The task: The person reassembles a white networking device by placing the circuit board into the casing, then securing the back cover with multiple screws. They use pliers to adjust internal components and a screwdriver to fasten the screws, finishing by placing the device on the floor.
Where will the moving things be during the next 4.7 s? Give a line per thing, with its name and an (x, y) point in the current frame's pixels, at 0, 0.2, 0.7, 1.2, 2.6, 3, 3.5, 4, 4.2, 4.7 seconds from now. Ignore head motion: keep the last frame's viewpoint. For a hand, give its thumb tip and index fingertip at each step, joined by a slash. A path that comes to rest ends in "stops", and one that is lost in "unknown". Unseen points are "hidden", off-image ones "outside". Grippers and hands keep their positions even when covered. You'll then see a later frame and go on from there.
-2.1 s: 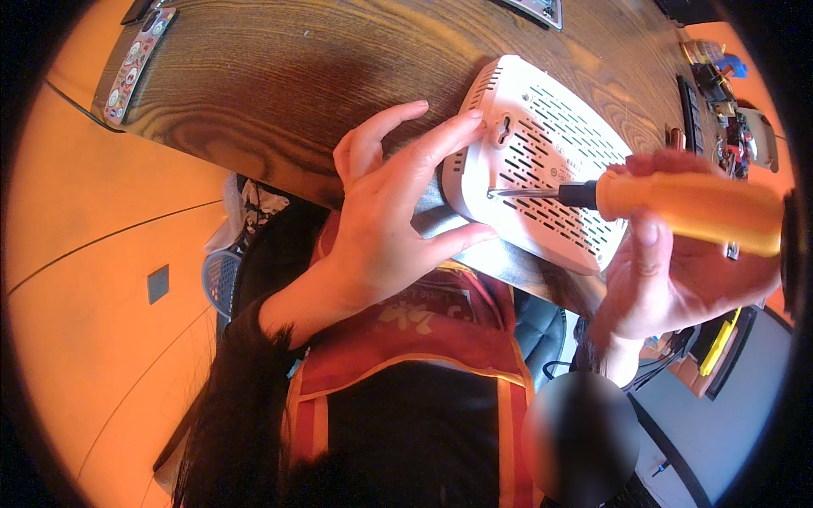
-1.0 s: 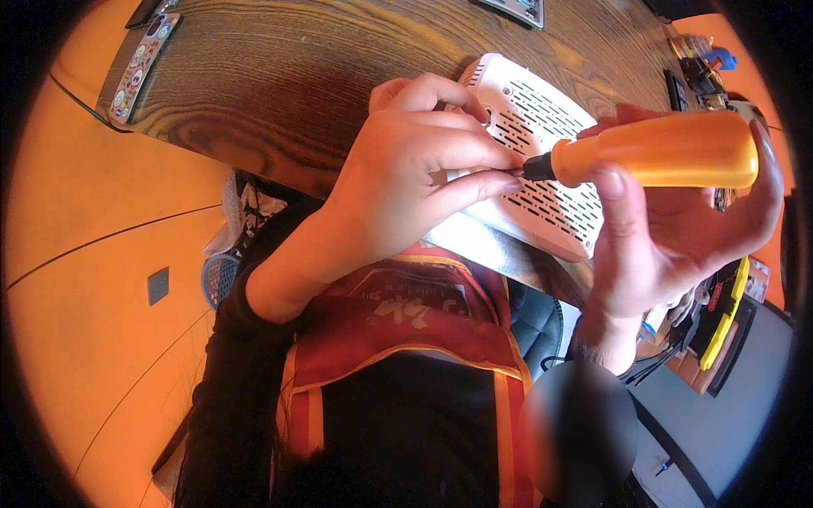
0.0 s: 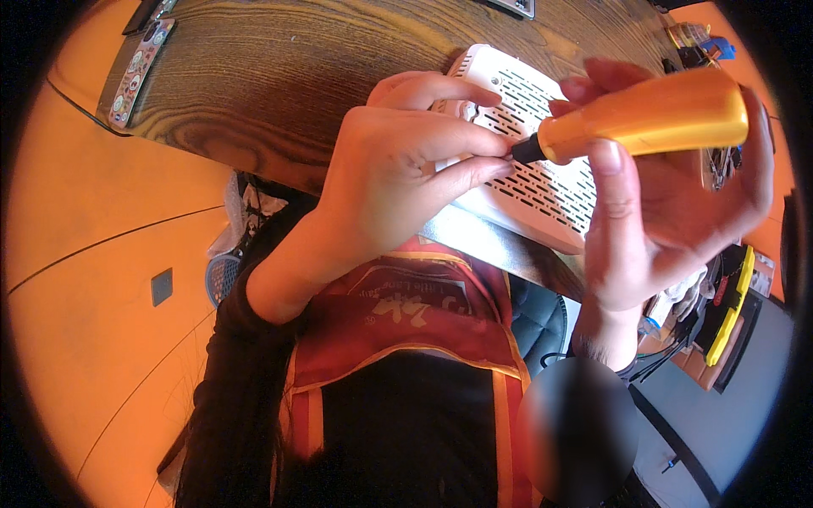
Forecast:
white router with rounded vented casing: (518, 146) (518, 149) (518, 154) (523, 159) (514, 156) (516, 154) (515, 154) (526, 156) (550, 159) (551, 158)
yellow-handled screwdriver: (603, 127) (603, 127) (601, 149) (615, 165) (595, 166) (602, 154) (600, 139) (729, 194) (654, 132) (640, 145)
left hand: (492, 171)/(495, 151) (493, 171)/(496, 152) (481, 191)/(496, 149) (457, 206)/(483, 112) (469, 209)/(492, 114) (469, 211)/(494, 114) (464, 211)/(480, 116) (454, 210)/(480, 121) (434, 187)/(448, 89) (419, 158)/(413, 89)
right hand: (604, 138)/(740, 95) (615, 126)/(742, 88) (600, 174)/(738, 96) (575, 187)/(753, 120) (541, 148)/(725, 71) (564, 162)/(736, 77) (566, 162)/(740, 83) (739, 163)/(752, 150) (647, 139)/(666, 105) (597, 196)/(597, 199)

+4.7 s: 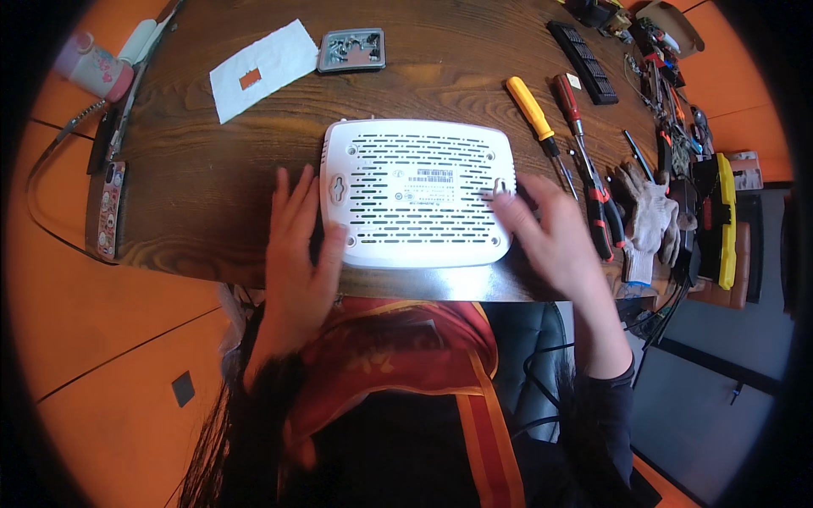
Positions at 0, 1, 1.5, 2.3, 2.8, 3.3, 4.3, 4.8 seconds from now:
white router with rounded vented casing: (418, 192) (622, 369) (616, 395) (498, 415) (522, 439) (509, 461) hidden hidden
left hand: (333, 230)/(309, 176) (574, 334)/(603, 360) (550, 136)/(567, 114) (512, 21)/(519, 5) (529, 26)/(530, 8) (533, 23)/(532, 6) (581, 165)/(576, 120) (552, 255)/(592, 221)
right hand: (506, 197)/(518, 196) (652, 365)/(643, 310) (599, 409)/(598, 395) (494, 416)/(482, 418) (510, 432)/(501, 430) (495, 399)/(492, 399) (551, 389)/(555, 384) (647, 360)/(656, 355)

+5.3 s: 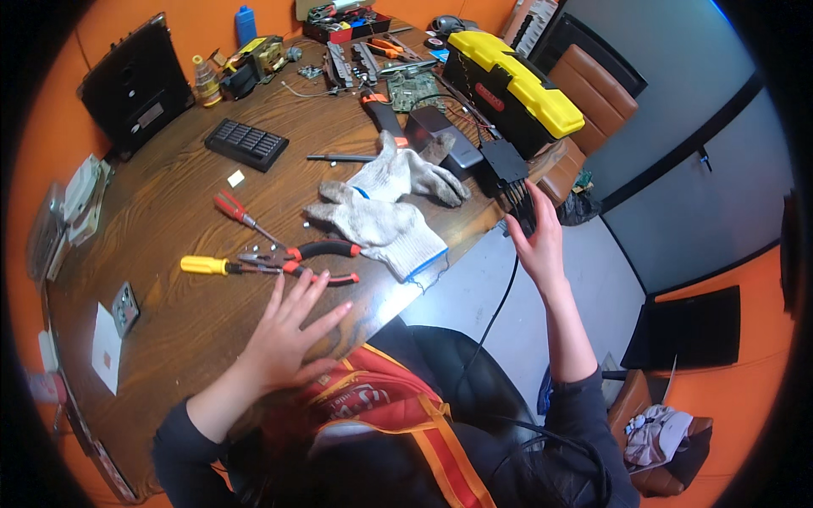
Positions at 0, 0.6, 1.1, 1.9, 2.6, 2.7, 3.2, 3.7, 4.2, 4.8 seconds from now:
round white plastic device: (84, 188) (84, 188) (84, 188) (84, 188) (84, 188) (84, 188) (84, 188) (85, 186) (90, 178) (72, 325)
small black box with cables: (504, 163) (494, 153) (494, 152) (490, 178) (490, 178) (490, 178) hidden hidden hidden hidden
left hand: (331, 366)/(345, 308) (332, 374)/(348, 320) (312, 345)/(335, 293) (179, 339)/(157, 320) (207, 337)/(184, 315) (189, 336)/(175, 319) (141, 333)/(133, 334) (136, 341)/(126, 340) stops
right hand: (510, 215)/(529, 179) (480, 176)/(507, 140) (465, 170)/(504, 125) (287, 313)/(252, 284) (313, 297)/(279, 285) (318, 296)/(287, 289) (245, 301)/(223, 303) (105, 163)/(117, 171) (115, 153)/(119, 157) (78, 292)/(92, 299)

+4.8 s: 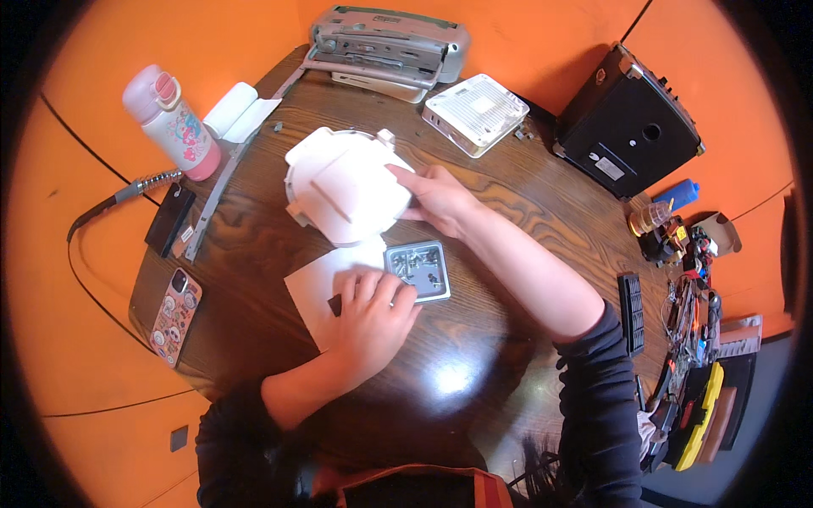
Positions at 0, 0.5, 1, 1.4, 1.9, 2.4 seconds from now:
white rectangular modem with ports: (475, 114) (475, 112) (509, 196) (515, 209) (515, 219) (552, 224)
left hand: (413, 310)/(408, 299) (408, 308)/(403, 297) (407, 298)/(399, 292) (429, 365)/(441, 345) (443, 348)/(444, 338) (419, 361)/(435, 352)
right hand: (387, 163)/(383, 182) (463, 147)/(475, 116) (532, 247)/(544, 215) (502, 274)/(536, 202) (527, 263)/(552, 198) (576, 267)/(573, 219)

